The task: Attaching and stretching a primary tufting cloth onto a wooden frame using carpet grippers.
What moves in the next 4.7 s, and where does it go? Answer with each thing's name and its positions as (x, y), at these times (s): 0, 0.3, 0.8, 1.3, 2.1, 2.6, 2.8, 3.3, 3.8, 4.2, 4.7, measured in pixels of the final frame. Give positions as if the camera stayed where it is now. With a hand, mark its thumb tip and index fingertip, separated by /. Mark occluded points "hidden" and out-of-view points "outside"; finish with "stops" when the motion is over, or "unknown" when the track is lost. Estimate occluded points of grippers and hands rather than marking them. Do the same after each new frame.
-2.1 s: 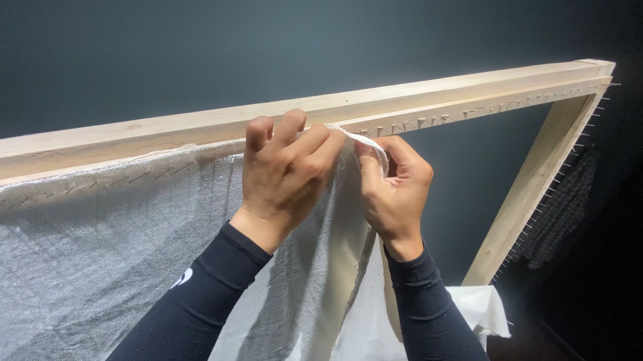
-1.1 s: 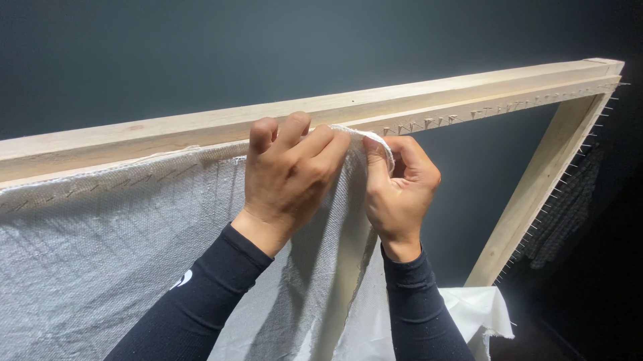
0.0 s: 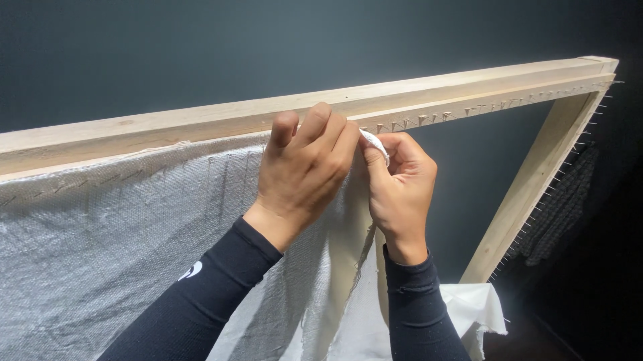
white tufting cloth: (284, 279) (286, 279) (286, 278) (273, 276) stops
left hand: (344, 136)/(340, 143) (347, 137)/(347, 139) (342, 139)/(342, 138) (325, 148)/(309, 121) (319, 138)/(317, 143) (322, 134)/(333, 125) (325, 135)/(336, 124) (333, 134)/(338, 127) (328, 136)/(333, 136) (332, 136)/(334, 137) (336, 139)/(335, 139)
right hand: (368, 142)/(363, 141) (369, 141)/(366, 139) (364, 143)/(364, 144) (353, 142)/(359, 155) (358, 149)/(358, 149) (370, 152)/(368, 150) (376, 140)/(374, 140) (352, 145)/(351, 142) (363, 141)/(361, 133) (365, 136)/(365, 130) (366, 134)/(367, 129)

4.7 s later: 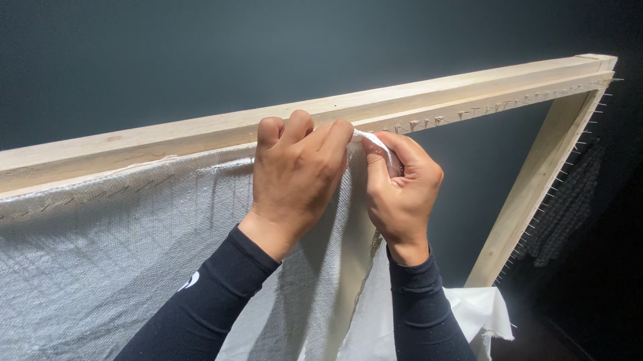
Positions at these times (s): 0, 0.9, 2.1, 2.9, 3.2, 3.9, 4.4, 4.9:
left hand: (340, 146)/(339, 146) (339, 147)/(342, 141) (345, 138)/(339, 153) (347, 143)/(340, 151) (353, 141)/(344, 144) (345, 142)/(341, 151) (351, 138)/(342, 155) (351, 137)/(343, 154)
right hand: (369, 140)/(370, 135) (368, 149)/(376, 155) (374, 145)/(371, 140) (376, 140)/(377, 136) (370, 136)/(372, 145) (385, 151)/(381, 152) (382, 152)/(377, 146) (384, 143)/(383, 137)

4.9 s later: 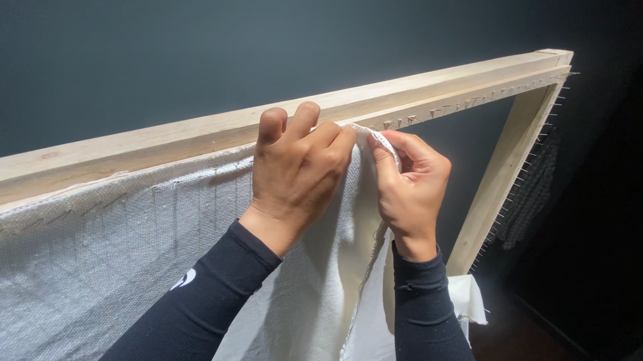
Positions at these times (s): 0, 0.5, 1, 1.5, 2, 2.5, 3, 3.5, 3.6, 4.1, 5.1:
white tufting cloth: (276, 283) (276, 284) (275, 286) (276, 280) (268, 258) (271, 250) stops
left hand: (342, 136)/(334, 154) (342, 135)/(333, 156) (336, 139)/(331, 148) (350, 137)/(346, 141) (360, 125)/(356, 117) (357, 117)/(361, 115) (372, 114)/(365, 112) (378, 126)/(378, 121) (377, 132)/(378, 122) (377, 130)/(378, 123) (387, 129)/(382, 121)
right hand: (374, 142)/(372, 135) (375, 138)/(376, 135) (363, 136)/(368, 151) (369, 148)/(369, 154) (407, 151)/(397, 150) (376, 148)/(386, 137) (392, 145)/(397, 136) (390, 141)/(391, 135) (389, 140)/(389, 135) (382, 146)/(381, 140) (390, 142)/(387, 133)

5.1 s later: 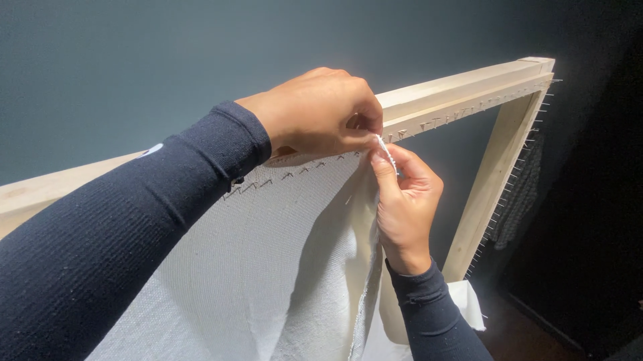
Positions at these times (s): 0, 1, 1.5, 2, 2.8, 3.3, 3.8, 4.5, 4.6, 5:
left hand: (372, 142)/(367, 134) (369, 148)/(367, 141) (366, 146)/(362, 140) (367, 148)/(363, 139) (370, 144)/(365, 137) (370, 140)/(368, 135) (366, 141)/(368, 132) (356, 143)/(359, 138) (359, 146)/(359, 138) (361, 146)/(364, 137)
right hand: (376, 154)/(373, 146) (377, 157)/(372, 147) (373, 157)/(372, 150) (376, 158)/(374, 152) (376, 159)/(367, 149) (377, 158)/(366, 144) (375, 158)/(363, 152) (361, 163)/(372, 153) (361, 163)/(372, 150) (369, 165)/(369, 157)

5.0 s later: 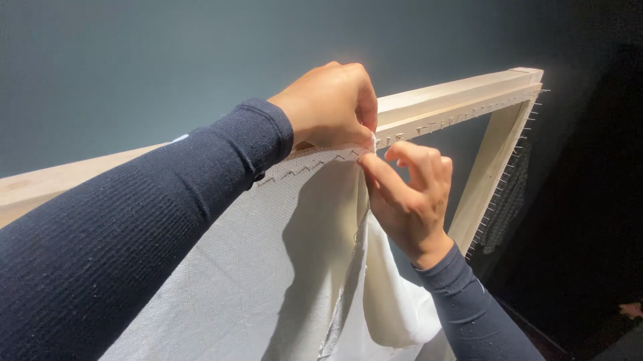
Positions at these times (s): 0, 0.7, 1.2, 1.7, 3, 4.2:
left hand: (359, 144)/(363, 135) (364, 130)/(365, 128) (365, 132)/(363, 126) (376, 141)/(374, 130) (375, 140)/(377, 138) (383, 142)/(381, 137)
right hand: (367, 163)/(367, 155) (395, 156)/(388, 157) (383, 150)/(382, 158) (370, 148)/(370, 163) (381, 155)/(382, 144) (390, 159)/(389, 152)

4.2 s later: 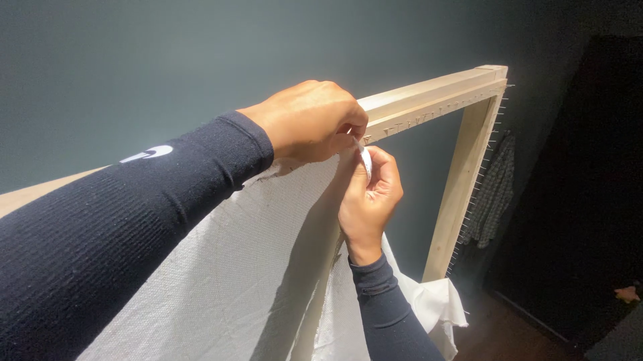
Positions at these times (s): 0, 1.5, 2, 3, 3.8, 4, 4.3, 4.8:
left hand: (351, 142)/(349, 138) (345, 144)/(341, 141) (342, 141)/(343, 131) (328, 133)/(336, 134) (347, 153)/(351, 146) (342, 144)/(350, 142) (340, 144)/(346, 146) (346, 147)/(348, 141)
right hand: (360, 157)/(359, 151) (355, 155)/(352, 152) (349, 157)/(344, 159) (378, 162)/(373, 165) (361, 154)/(358, 149) (356, 153)/(354, 149) (355, 152)/(353, 149) (358, 157)/(353, 149)

